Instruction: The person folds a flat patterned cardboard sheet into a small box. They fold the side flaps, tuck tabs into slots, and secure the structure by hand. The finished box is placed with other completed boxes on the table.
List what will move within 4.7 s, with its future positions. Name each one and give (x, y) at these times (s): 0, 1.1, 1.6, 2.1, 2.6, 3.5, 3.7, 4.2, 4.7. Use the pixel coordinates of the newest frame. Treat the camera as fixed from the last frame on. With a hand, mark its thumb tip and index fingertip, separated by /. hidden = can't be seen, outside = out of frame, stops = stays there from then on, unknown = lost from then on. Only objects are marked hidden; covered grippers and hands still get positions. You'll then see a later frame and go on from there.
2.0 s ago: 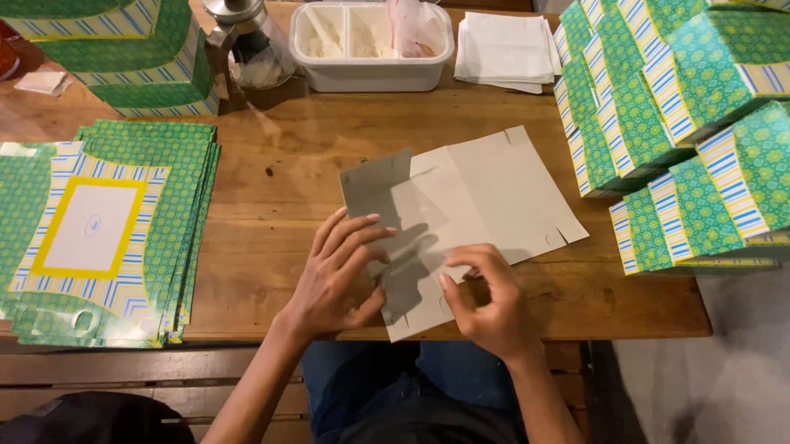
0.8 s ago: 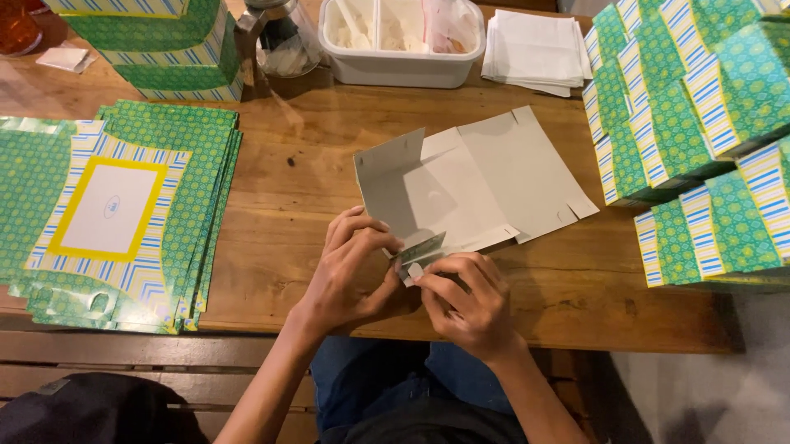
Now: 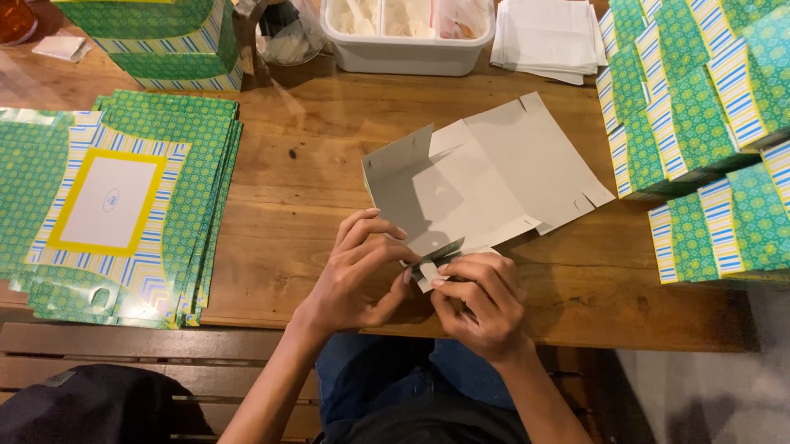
green patterned cardboard box with grey inside: (474, 185) (484, 189) (485, 189) (484, 188) (486, 193) (490, 195) (490, 194) (463, 208) (448, 205)
left hand: (410, 273)/(416, 263) (417, 277)/(423, 272) (412, 276)/(414, 271) (417, 290)/(421, 272) (419, 282)/(417, 281) (421, 282)/(421, 271) (396, 272)/(402, 261) (376, 272)/(391, 222) (382, 270)/(388, 271)
right hand: (435, 269)/(434, 285) (434, 273)/(438, 285) (434, 277)/(435, 282) (434, 272)/(432, 275) (426, 278)/(444, 277) (422, 277)/(431, 276) (453, 279)/(467, 239) (455, 297)/(463, 266) (470, 265)/(465, 266)

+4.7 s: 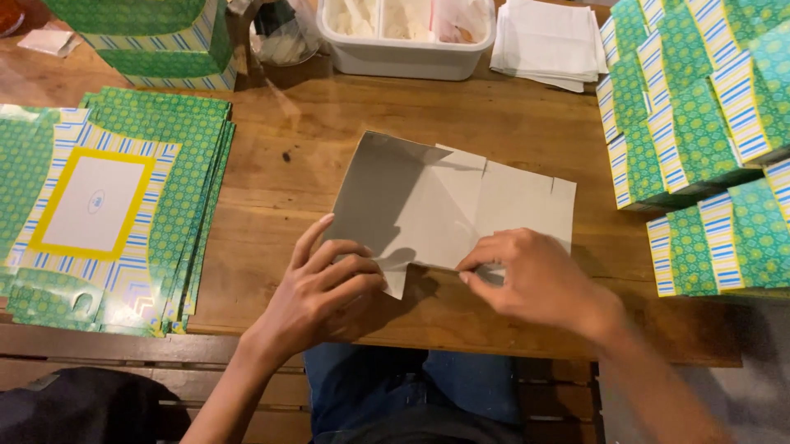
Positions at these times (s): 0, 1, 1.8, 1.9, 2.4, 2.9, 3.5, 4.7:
green patterned cardboard box with grey inside: (444, 216) (416, 221) (406, 226) (408, 227) (409, 230) (401, 220) (394, 207) (400, 224)
right hand: (466, 277)/(460, 277) (398, 232)/(392, 244) (401, 246)/(379, 233) (403, 247)/(380, 236) (401, 249)/(384, 239) (393, 259)/(382, 256) (380, 297)/(362, 252) (378, 279)/(367, 243)

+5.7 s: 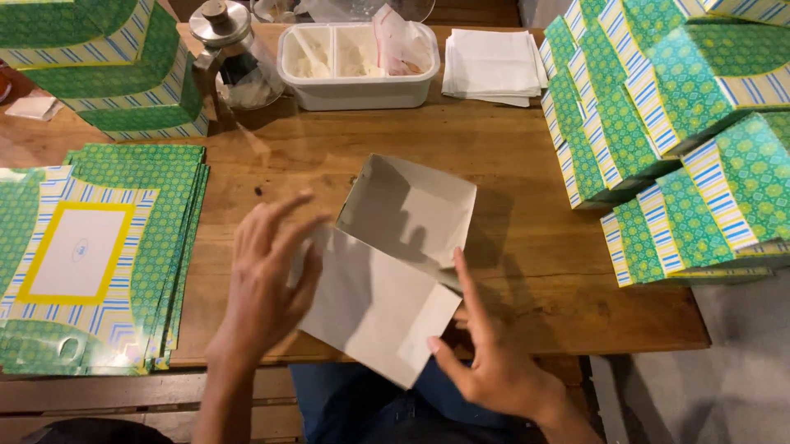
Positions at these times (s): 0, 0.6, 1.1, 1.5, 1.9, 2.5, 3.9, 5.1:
green patterned cardboard box with grey inside: (389, 259) (368, 253) (364, 244) (363, 237) (363, 239) (385, 236) (391, 234) (397, 231)
left hand: (316, 248)/(326, 216) (396, 341)/(406, 317) (365, 322)/(365, 309) (364, 298)/(361, 293) (365, 294)/(360, 299) (401, 283)/(407, 286) (402, 282)/(411, 273) (412, 281)/(416, 273)
right hand: (430, 342)/(457, 252) (442, 332)/(418, 288) (426, 292)/(418, 294) (446, 292)/(438, 293) (449, 301)/(439, 305) (435, 301)/(427, 305) (425, 295)/(418, 308) (426, 285)/(426, 300)

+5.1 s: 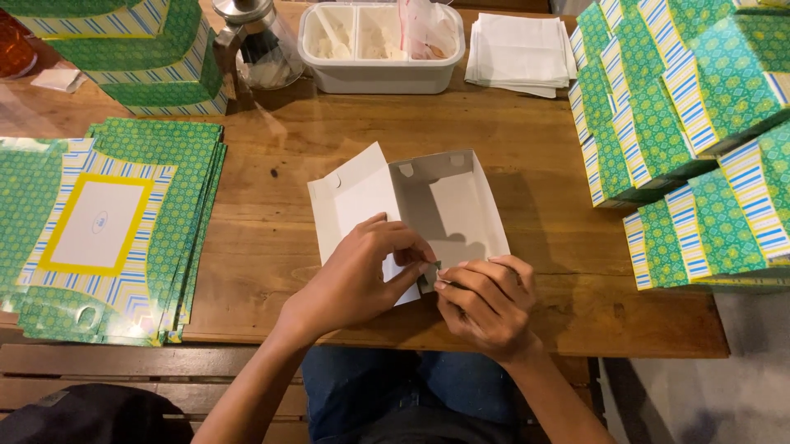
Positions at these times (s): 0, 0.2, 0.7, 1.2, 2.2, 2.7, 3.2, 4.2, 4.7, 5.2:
green patterned cardboard box with grey inside: (412, 218) (413, 218) (416, 220) (411, 223) (406, 230) (411, 223) (413, 222) (417, 228) (416, 226) (428, 212)
left hand: (424, 269)/(429, 262) (426, 272)/(431, 265) (435, 292)/(436, 270) (436, 282)/(437, 263) unknown
right hand: (438, 274)/(438, 289) (440, 274)/(439, 290) (452, 273)/(444, 282) (444, 285)/(446, 279) (431, 274)/(437, 274) (435, 271)/(441, 271) (440, 273)/(440, 273) (437, 290)/(443, 275) (442, 290)/(440, 280) (543, 158)/(521, 153)

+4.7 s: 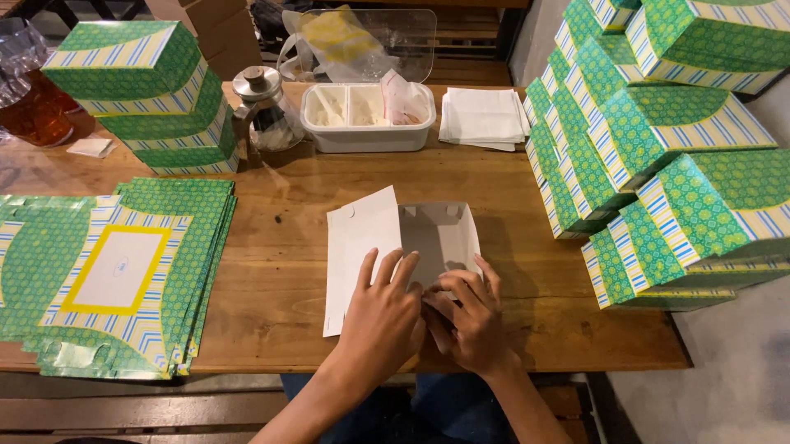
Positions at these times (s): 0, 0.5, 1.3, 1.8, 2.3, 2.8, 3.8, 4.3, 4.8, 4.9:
green patterned cardboard box with grey inside: (402, 253) (412, 242) (438, 232) (434, 213) (436, 196) (419, 211) (424, 208) (417, 209) stops
left hand: (418, 312)/(412, 298) (412, 298)/(417, 288) (389, 220)/(409, 198) (381, 175)/(374, 153) (373, 147)/(353, 106) (525, 156)/(524, 115) (467, 181)/(466, 175) stops
right hand: (426, 304)/(424, 297) (495, 191)/(481, 190) (477, 185)/(475, 190) (495, 172)/(491, 178) (495, 168)/(493, 182) (501, 177)/(507, 199) (496, 174)/(485, 176) (495, 176)/(496, 172) (489, 179)/(487, 177) (489, 176)/(487, 176)

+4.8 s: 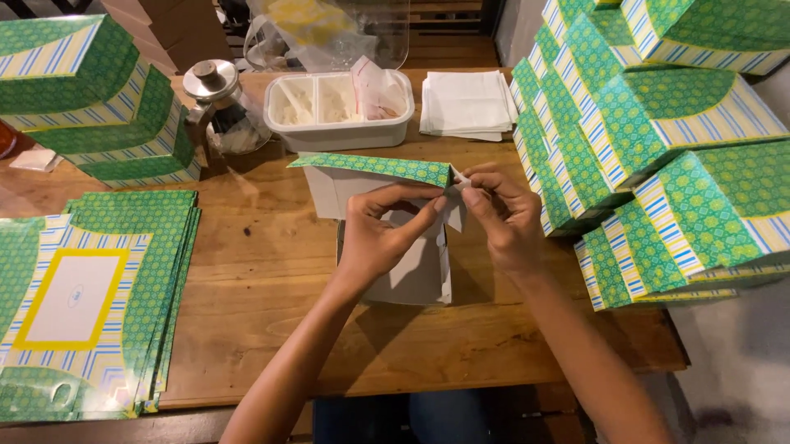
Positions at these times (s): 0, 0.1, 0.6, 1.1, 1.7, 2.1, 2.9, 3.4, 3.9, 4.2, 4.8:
left hand: (439, 200)/(442, 189) (440, 200)/(443, 189) (445, 203)/(446, 192) (452, 207)/(450, 197) (455, 211)/(451, 202) (455, 213)/(451, 208) (455, 216)/(452, 202) (457, 219)/(457, 209) (461, 222)/(461, 215) (459, 221)/(456, 212) (453, 213)/(455, 206)
right hand: (469, 188)/(468, 185) (469, 186)/(467, 184) (473, 188)/(464, 181) (475, 192)/(468, 191) (472, 200)/(470, 198) (475, 201)/(470, 201) (473, 206)/(472, 208) (477, 206)/(477, 208) (471, 211)/(476, 212) (476, 210)/(476, 214) (470, 205)/(471, 204)

